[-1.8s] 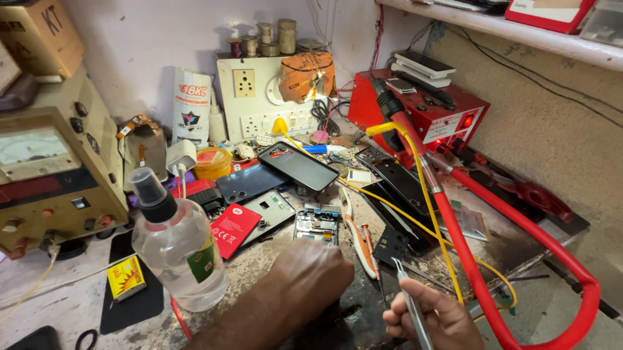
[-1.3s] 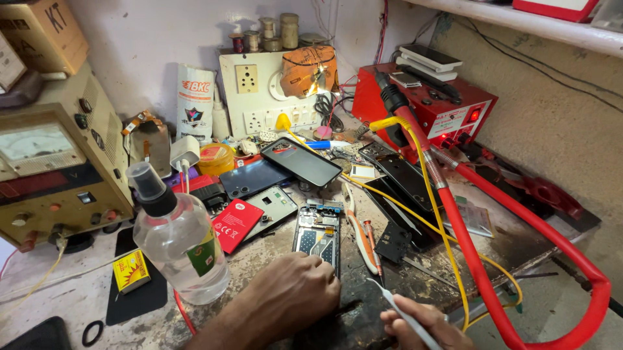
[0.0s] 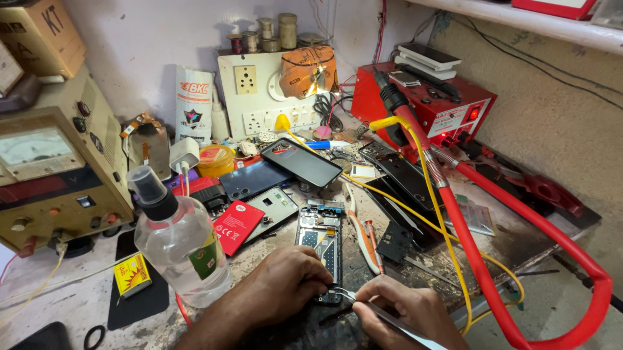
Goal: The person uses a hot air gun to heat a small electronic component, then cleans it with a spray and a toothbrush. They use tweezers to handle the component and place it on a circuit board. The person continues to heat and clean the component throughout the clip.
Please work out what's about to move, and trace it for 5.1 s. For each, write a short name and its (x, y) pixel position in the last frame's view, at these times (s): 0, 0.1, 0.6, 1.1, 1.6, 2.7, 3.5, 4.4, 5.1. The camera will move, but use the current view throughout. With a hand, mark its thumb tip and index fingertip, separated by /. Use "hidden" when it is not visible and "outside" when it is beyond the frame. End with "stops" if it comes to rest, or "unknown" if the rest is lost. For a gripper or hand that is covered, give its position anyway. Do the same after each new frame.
curved metal tweezers: (391, 319) (392, 320) (393, 321) (396, 318) (401, 308) (399, 311) (398, 318) (392, 321) (380, 323)

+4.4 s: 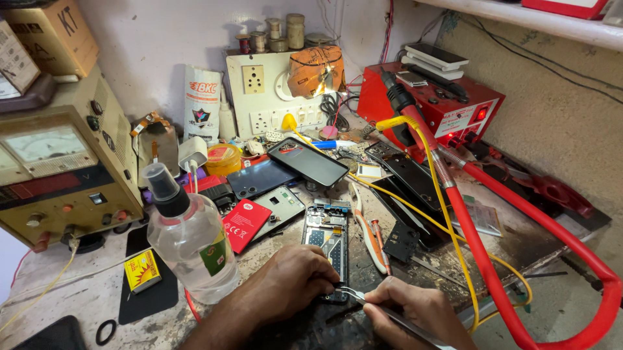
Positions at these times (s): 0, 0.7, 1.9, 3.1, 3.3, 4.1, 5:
curved metal tweezers: (399, 319) (386, 321) (378, 325) (389, 286) (389, 282) (376, 329) (401, 336)
left hand: (330, 293)/(336, 283) (333, 293)/(336, 285) (322, 306)/(327, 258) (327, 287)/(337, 265) (328, 275)/(334, 266) (314, 318)/(317, 281) (331, 316)/(329, 285)
right hand: (370, 309)/(368, 298) (366, 312)/(364, 297) (360, 319)/(358, 304) (359, 285)/(363, 279) (358, 282)/(360, 276) (364, 326)/(370, 314) (380, 327)/(383, 318)

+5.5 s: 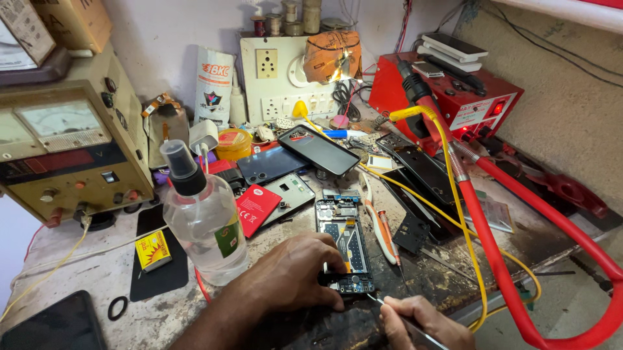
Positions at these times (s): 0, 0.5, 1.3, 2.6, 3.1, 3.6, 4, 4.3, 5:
curved metal tweezers: (413, 327) (373, 308) (441, 303) (436, 277) (434, 274) (448, 274) (417, 285) (398, 276) (391, 283)
left hand: (339, 312)/(345, 274) (341, 310)/(342, 274) (341, 309)/(342, 273) (355, 306)/(347, 271) (359, 304)/(359, 277) (362, 301)/(360, 277) (362, 301)/(359, 278) (361, 299)/(357, 271) (347, 301)/(344, 256)
right hand: (391, 310)/(394, 306) (371, 323)/(378, 318) (401, 299)/(401, 278) (406, 274)/(404, 273) (411, 275)/(405, 272) (419, 270)/(416, 265) (389, 276)/(384, 266) (372, 283)/(378, 272) (369, 291)/(373, 283)

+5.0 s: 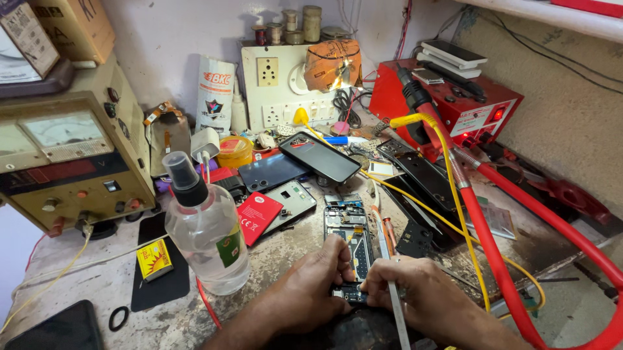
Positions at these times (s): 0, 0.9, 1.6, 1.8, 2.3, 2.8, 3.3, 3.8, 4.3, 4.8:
curved metal tweezers: (393, 292) (451, 260) (447, 254) (413, 236) (383, 224) stops
small dark circuit board: (352, 287) hidden (330, 232) (331, 230) (334, 228) (336, 229) (329, 229) (327, 222) (323, 220) (308, 219)
left hand: (349, 311)/(346, 265) (360, 262)/(358, 262) (337, 242)/(337, 227) (339, 239)/(349, 224) (335, 229)/(346, 220) (330, 238)/(340, 213) (330, 235)/(335, 215) (337, 232)/(329, 208) (330, 234)/(324, 209) (316, 229)/(319, 208)
right hand: (371, 300)/(375, 292) (410, 267)/(432, 262) (428, 241)/(423, 221) (404, 236)/(408, 214) (427, 228)/(402, 198) (463, 150)/(450, 146) (378, 200)/(396, 166) (127, 203)/(150, 146) (130, 273)/(162, 139) (137, 183)/(168, 165)

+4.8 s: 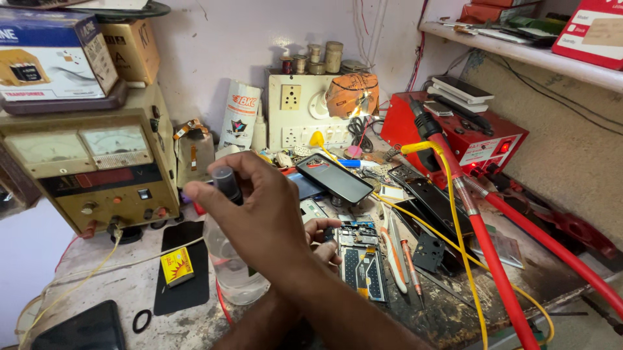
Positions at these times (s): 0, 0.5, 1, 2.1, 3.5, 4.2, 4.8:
small dark circuit board: (329, 234) (324, 232) (93, 135) (210, 157) (355, 163) (414, 159) (404, 152)
clear spray bottle: (234, 251) (234, 251) (234, 251) (234, 251) (430, 231) (444, 249) (442, 250)
left hand: (334, 244)/(337, 225) (333, 244)/(336, 225) (164, 170)/(174, 151) (222, 159)/(230, 146) (349, 155)/(362, 142) (413, 166)/(426, 138) (407, 154)/(410, 141)
right hand: (194, 191)/(215, 176) (202, 177)/(199, 157) (209, 198)/(209, 173) (289, 279)/(301, 261) (425, 189)/(500, 110) (415, 217)/(455, 147) (412, 214)/(450, 155)

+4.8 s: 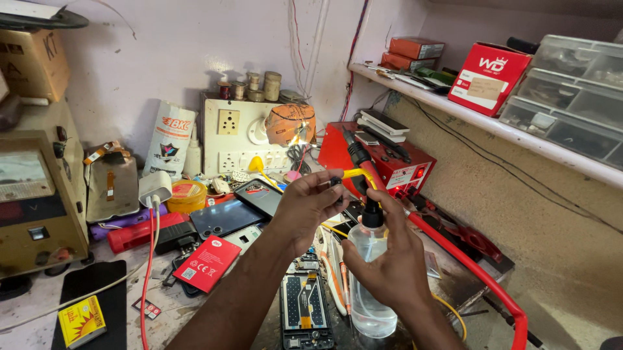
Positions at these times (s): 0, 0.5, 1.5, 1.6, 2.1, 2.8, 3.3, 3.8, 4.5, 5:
small dark circuit board: (337, 186) (336, 184) (348, 190) (348, 190) (351, 194) (179, 111) (269, 112) (337, 218) (319, 222) (332, 213)
clear spray bottle: (372, 274) (370, 277) (370, 278) (369, 278) (370, 275) (257, 289) (207, 282) (187, 275) stops
white and orange toothbrush: (331, 277) (331, 277) (331, 277) (331, 277) (331, 277) (331, 277) (331, 277) (335, 294) (356, 241) (345, 236)
left hand: (339, 188)/(342, 175) (336, 186)/(341, 170) (344, 187)/(357, 172) (345, 187)/(356, 172) (350, 201)/(362, 182) (184, 122)/(188, 88) (264, 135)/(285, 94) (334, 221)/(343, 203) (314, 217)/(323, 210) (328, 203)/(337, 200)
right hand: (345, 244)/(373, 191) (343, 245)/(369, 195) (342, 250)/(369, 194) (342, 250)/(371, 192) (344, 243)/(369, 188) (224, 258)/(280, 173) (190, 299)/(220, 224) (327, 278)/(333, 260) (357, 249)/(359, 230) (355, 257)/(352, 237)

